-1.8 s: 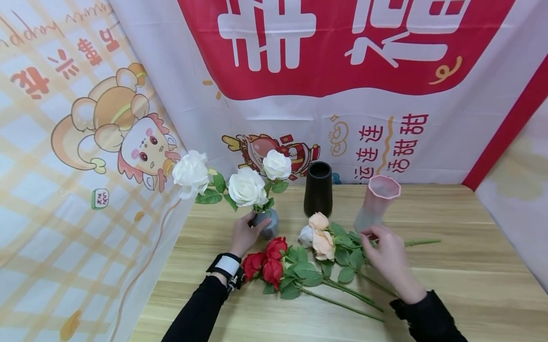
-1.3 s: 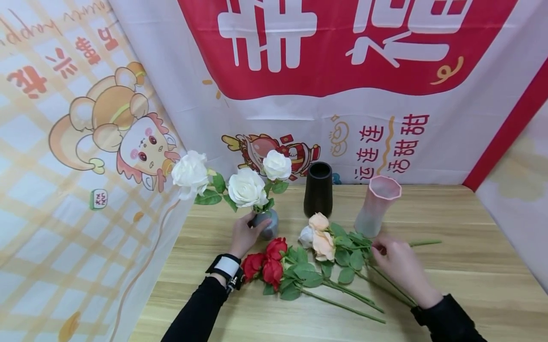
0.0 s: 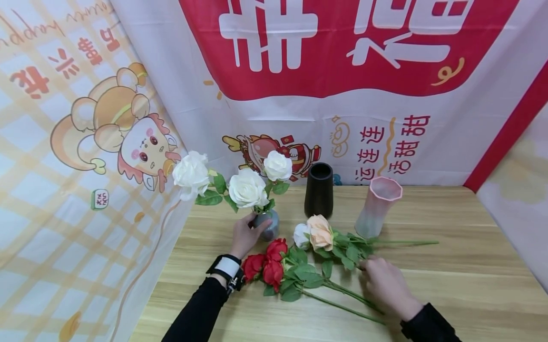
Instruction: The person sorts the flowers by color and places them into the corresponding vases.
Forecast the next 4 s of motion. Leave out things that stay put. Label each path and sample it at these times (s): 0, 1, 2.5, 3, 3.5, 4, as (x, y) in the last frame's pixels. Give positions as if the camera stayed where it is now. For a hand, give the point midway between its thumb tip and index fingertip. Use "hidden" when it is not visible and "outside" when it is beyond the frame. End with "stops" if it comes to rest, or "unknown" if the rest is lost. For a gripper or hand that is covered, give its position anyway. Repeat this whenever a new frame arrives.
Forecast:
white rose: (342, 253) (323, 239) (348, 186) (341, 177) (350, 164) (339, 164)
right hand: (360, 273) (346, 260) (338, 226) (322, 213) (315, 189) (303, 184)

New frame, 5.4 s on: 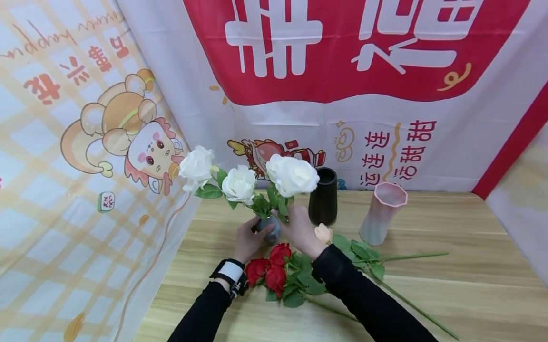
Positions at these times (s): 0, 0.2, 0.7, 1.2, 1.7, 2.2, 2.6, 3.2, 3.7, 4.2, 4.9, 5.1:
white rose: (284, 193) (281, 193) (268, 191) stops
left hand: (266, 226) (266, 226) (265, 225) (265, 225) (266, 224) (266, 224) (267, 222) (265, 233) (301, 226) (315, 194) (316, 185) (315, 185)
right hand: (270, 211) (271, 214) (270, 219) (268, 221) (290, 239) (334, 246) (358, 260) (348, 273) (342, 283) (337, 292) (330, 294) (329, 294)

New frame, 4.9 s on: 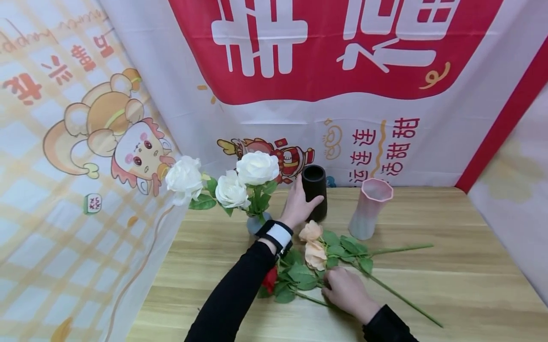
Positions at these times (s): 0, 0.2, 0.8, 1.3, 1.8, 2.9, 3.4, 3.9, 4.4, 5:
red rose: (297, 267) (297, 267) (301, 268) (301, 268) (312, 268) (352, 252) (359, 229) (375, 186) (390, 148) (394, 141)
right hand: (321, 289) (320, 289) (322, 286) (330, 284) (339, 284) (379, 264) (385, 250) (384, 226) (377, 197) (362, 183)

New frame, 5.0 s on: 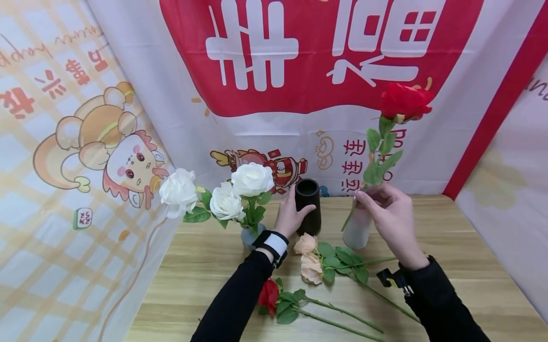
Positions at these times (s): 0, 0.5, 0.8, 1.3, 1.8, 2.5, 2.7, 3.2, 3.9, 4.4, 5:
red rose: (383, 150) (365, 131) (355, 127) (353, 129) (337, 143) (307, 152) (301, 153) (292, 170) (299, 177) stops
right hand: (354, 191) (340, 172) (330, 165) (323, 162) (315, 170) (302, 182) (301, 183) (305, 187) (319, 209) (319, 250) (315, 280)

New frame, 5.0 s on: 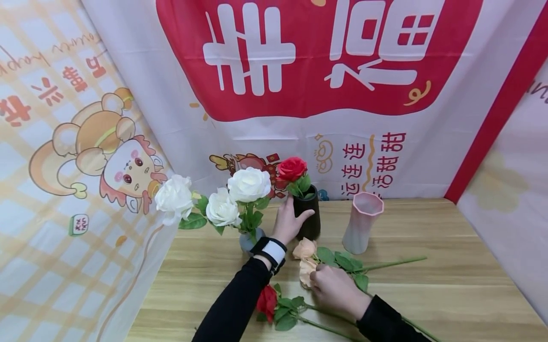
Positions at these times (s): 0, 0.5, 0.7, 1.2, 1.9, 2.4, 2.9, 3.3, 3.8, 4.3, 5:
red rose: (298, 304) (298, 304) (298, 304) (298, 304) (298, 305) (297, 306) (299, 307) (312, 307) (324, 292) (328, 267) (348, 207)
right hand: (313, 286) (309, 291) (308, 292) (306, 296) (306, 302) (305, 304) (313, 303) (335, 298) (344, 285) (343, 265) (342, 215)

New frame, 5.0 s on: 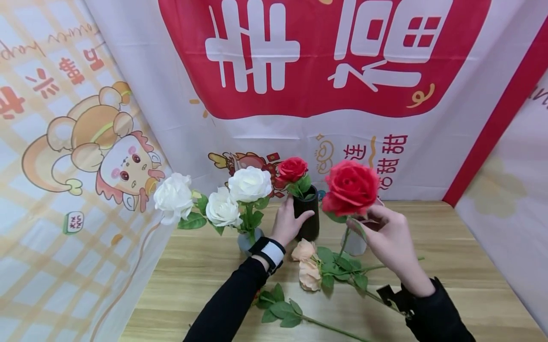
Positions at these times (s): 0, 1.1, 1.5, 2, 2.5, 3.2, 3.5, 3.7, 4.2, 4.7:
red rose: (350, 209) (381, 150) (374, 159) (363, 160) (339, 170) (290, 190) stops
right hand: (345, 218) (359, 163) (354, 167) (346, 166) (327, 171) (294, 192) (298, 195) (307, 201) (311, 233) (300, 290)

